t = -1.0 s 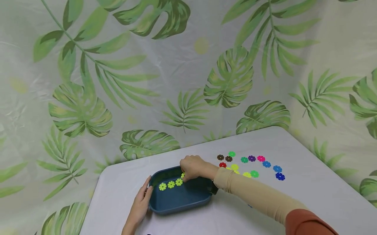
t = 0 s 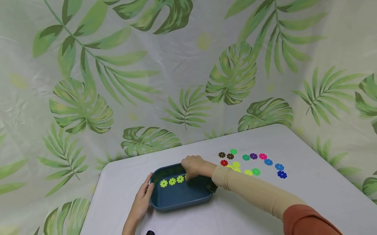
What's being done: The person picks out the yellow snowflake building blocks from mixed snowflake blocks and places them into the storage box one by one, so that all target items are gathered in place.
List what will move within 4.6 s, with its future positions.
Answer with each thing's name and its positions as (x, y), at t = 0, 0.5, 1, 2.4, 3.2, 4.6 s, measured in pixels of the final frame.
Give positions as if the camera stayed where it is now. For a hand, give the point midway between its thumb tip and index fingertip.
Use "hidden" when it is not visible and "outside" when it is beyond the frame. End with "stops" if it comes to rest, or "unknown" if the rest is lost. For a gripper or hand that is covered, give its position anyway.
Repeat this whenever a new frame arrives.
right hand: (190, 176) (189, 175) (188, 175) (224, 157) (253, 174) (252, 174)

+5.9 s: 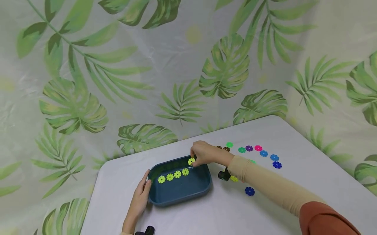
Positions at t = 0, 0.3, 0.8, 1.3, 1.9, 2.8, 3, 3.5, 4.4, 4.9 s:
yellow snowflake block: (191, 161) (191, 165) (191, 168) stops
right hand: (196, 162) (196, 165) (195, 167) (194, 166) (194, 168) (200, 152) (210, 149) (235, 150) (236, 157) (234, 157)

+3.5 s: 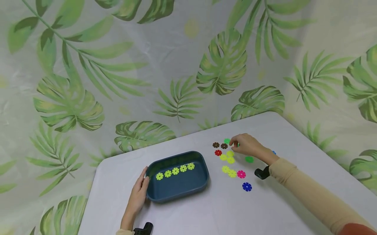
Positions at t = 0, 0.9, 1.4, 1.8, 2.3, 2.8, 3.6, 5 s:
yellow snowflake block: (230, 153) (230, 153) (230, 154) (230, 155) (228, 148) (206, 148) (171, 168) (159, 186)
right hand: (233, 147) (234, 154) (232, 154) (232, 154) (231, 149) (209, 148) (175, 168) (163, 186)

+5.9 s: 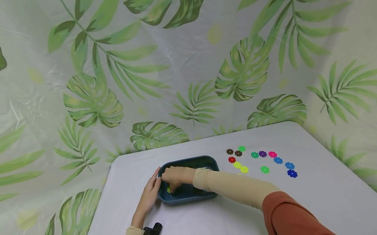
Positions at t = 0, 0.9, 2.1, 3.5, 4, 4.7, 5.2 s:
yellow snowflake block: (244, 170) (244, 170) (244, 170) (246, 169) (233, 159) (199, 162) (185, 172)
right hand: (173, 189) (191, 157) (250, 164) (247, 168) (236, 159) (201, 162) (189, 172)

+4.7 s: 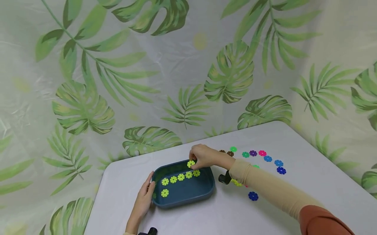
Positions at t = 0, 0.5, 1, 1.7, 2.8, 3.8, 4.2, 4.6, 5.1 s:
yellow snowflake block: (191, 164) (178, 174) (173, 183) (173, 192) stops
right hand: (194, 164) (181, 174) (176, 183) (175, 191) (173, 190) (222, 156) (234, 162) (234, 166) (231, 165)

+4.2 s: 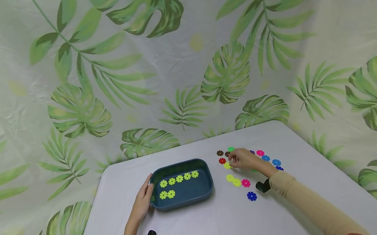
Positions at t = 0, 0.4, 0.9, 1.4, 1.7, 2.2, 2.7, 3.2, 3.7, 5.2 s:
yellow snowflake block: (227, 165) (227, 165) (227, 165) (229, 166) (226, 162) (207, 157) (189, 166) (179, 176) (177, 183) (176, 190)
right hand: (232, 162) (232, 166) (230, 165) (231, 166) (228, 162) (209, 158) (192, 166) (183, 176) (181, 182) (180, 190)

